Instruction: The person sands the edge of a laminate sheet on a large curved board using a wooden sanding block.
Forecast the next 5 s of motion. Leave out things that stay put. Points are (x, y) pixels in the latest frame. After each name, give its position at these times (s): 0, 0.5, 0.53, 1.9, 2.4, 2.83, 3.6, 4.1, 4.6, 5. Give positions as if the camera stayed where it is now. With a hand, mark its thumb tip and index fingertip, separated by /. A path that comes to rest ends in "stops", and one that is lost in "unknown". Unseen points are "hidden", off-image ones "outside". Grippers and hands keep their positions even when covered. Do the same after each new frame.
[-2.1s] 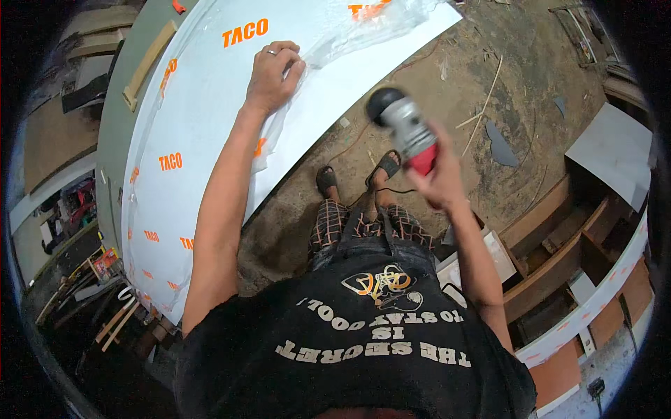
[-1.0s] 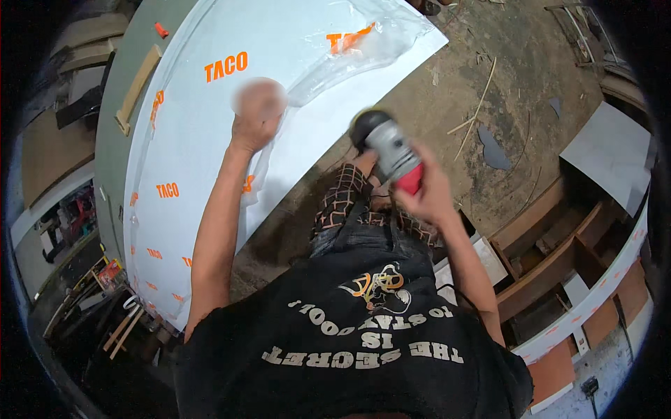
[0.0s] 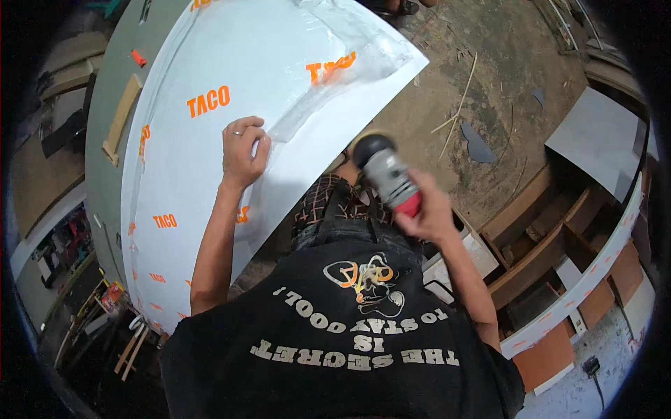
red and grey angle grinder: (394, 184) (468, 110) (469, 111) (419, 152) (532, 104) (510, 35) outside (447, 18) (437, 29) outside
left hand: (266, 139)/(262, 137) (263, 140)/(261, 138) (263, 140)/(261, 139) (253, 145)/(252, 145) (390, 78)/(363, 40) (245, 92)/(239, 96) (291, 66)/(272, 63) (301, 102)/(285, 100) (294, 107)/(277, 107) (297, 108)/(282, 105)
right hand: (400, 211)/(409, 168) (457, 138)/(481, 98) (455, 143)/(477, 102) (431, 174)/(426, 131) (519, 116)/(544, 90) (503, 46)/(511, 12) outside (469, 17)/(434, 7) (459, 25)/(418, 20) outside

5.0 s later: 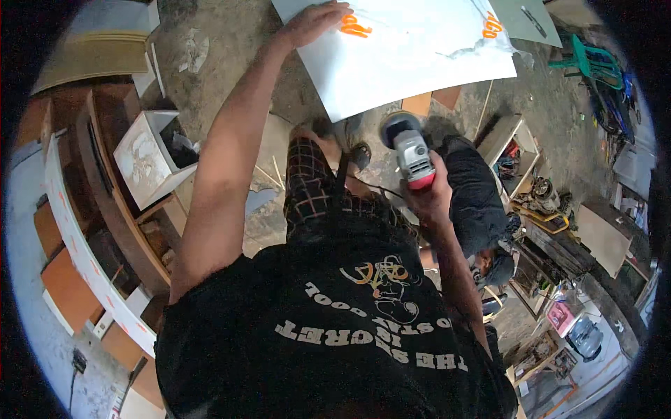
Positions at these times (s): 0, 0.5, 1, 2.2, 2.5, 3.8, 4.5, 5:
red and grey angle grinder: (415, 162) (370, 164) (414, 168) (518, 113) (528, 117) (511, 113) (476, 117) (359, 166)
left hand: (342, 14)/(353, 12) (344, 11)/(350, 8) (346, 17)/(352, 16) (308, 21)/(314, 15) (301, 18)/(305, 16) (302, 18)/(306, 15) (323, 13)/(328, 10) (270, 28)/(273, 28)
right hand: (404, 180)/(430, 151) (370, 187)/(384, 148) (401, 189)/(433, 160) (508, 124)/(531, 107) (518, 126)/(540, 112) (501, 128)/(522, 107) (463, 132)/(487, 109) (360, 194)/(372, 152)

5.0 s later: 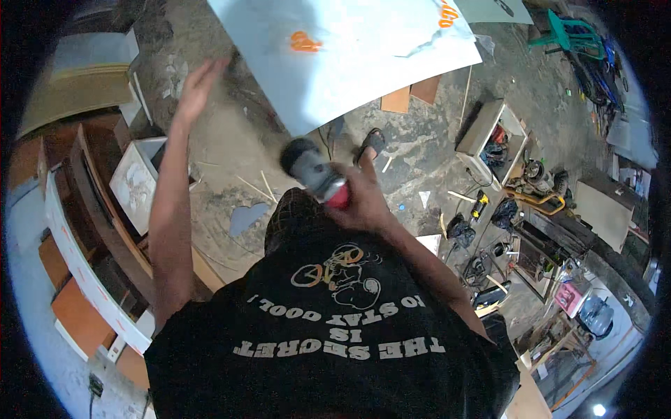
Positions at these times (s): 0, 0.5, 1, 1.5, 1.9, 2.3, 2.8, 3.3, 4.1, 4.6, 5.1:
red and grey angle grinder: (323, 180) (328, 168) (354, 152) (512, 82) (531, 102) (515, 149) (526, 133) (450, 160) (172, 221) (132, 199) (123, 190)
left hand: (219, 64)/(224, 61) (264, 247)/(265, 244) (239, 204)/(243, 201) (277, 204)/(279, 202) (410, 111)/(409, 90) (445, 71)/(458, 55) (337, 130)/(342, 102) (372, 213)/(360, 161) (216, 258)/(200, 244) (139, 218)/(154, 207) (147, 198)/(156, 198)
right hand: (329, 206)/(333, 164) (354, 178)/(377, 139) (354, 169)/(374, 128) (473, 102)/(495, 77) (495, 110)/(517, 103) (480, 158)/(499, 150) (494, 138)/(514, 132) (457, 122)/(475, 108) (173, 207)/(179, 186) (137, 192)/(149, 175) (194, 164)/(202, 147)

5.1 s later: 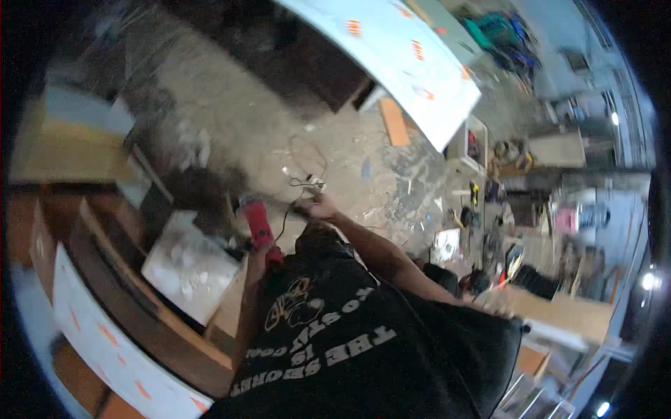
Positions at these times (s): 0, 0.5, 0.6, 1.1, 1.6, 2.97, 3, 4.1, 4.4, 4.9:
red and grey angle grinder: (258, 223) (204, 261) (196, 266) (192, 270) (192, 278) stops
left hand: (269, 238)/(275, 240) (234, 266)/(233, 270) (220, 270)/(214, 277) (204, 279)/(201, 283) (203, 278)/(200, 282) (277, 292)/(276, 291) (283, 293)/(281, 292) outside (524, 401)/(530, 378) (457, 192)/(452, 180)
right hand: (302, 202)/(304, 187) (359, 245)/(357, 240) (345, 240)/(343, 228) (329, 249)/(329, 233) (313, 244)/(315, 228) (349, 173)/(346, 168) (349, 170)/(347, 165) (393, 307)/(393, 305) (357, 322)/(354, 323) (443, 275)/(442, 272)

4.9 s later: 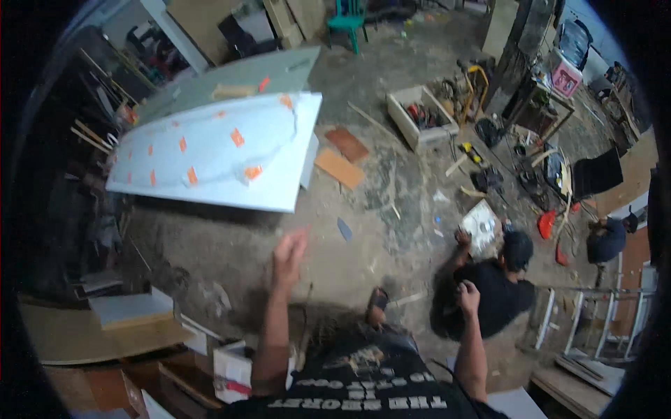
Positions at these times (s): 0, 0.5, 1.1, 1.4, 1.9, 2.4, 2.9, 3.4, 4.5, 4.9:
wooden sanding block: (235, 91) (235, 91) (235, 91) (235, 91) (235, 91) (235, 91) (242, 91) (241, 89) (395, 98) (364, 121)
left hand: (303, 241)/(300, 230) (276, 210)/(283, 215) (290, 222)/(297, 229) (296, 227)/(300, 232) (259, 225)/(247, 227) (282, 121)/(271, 117) (265, 92)/(253, 98) (256, 88)/(244, 96) (305, 131)/(293, 125) (300, 127)/(295, 127)
right hand: (461, 284)/(461, 280) (422, 295)/(422, 296) (425, 174)/(425, 174) (403, 213)/(405, 211) (415, 193)/(417, 195) (435, 170)/(437, 175) (443, 179)/(443, 183) (417, 124)/(417, 124) (399, 96)/(389, 104) (378, 122)/(361, 132)

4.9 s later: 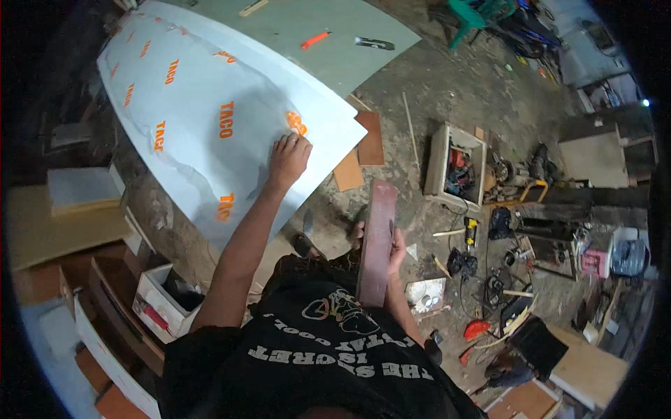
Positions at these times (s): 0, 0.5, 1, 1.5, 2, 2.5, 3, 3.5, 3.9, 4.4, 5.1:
wooden sanding block: (376, 242) (382, 251) (328, 203) (346, 179) (362, 141) (339, 131) (338, 163) (372, 152) (370, 160) (351, 157) (314, 173)
left hand: (308, 150)/(303, 144) (290, 141)/(287, 141) (275, 144)/(272, 116) (274, 141)/(271, 116) (275, 139)/(274, 116) (260, 141)/(262, 120) (254, 146)/(255, 123) (264, 141)/(262, 120) (260, 144)/(261, 123) (259, 138)/(264, 120) (265, 132)/(268, 120)
right hand: (396, 227)/(370, 219) (388, 245)/(383, 234) (311, 215)/(311, 194) (329, 199)/(327, 177) (345, 162)/(343, 142) (314, 146)/(308, 135) (319, 164)/(307, 149) (347, 171)/(340, 156) (348, 184)/(344, 165) (329, 180)/(324, 158) (298, 191)/(307, 170)

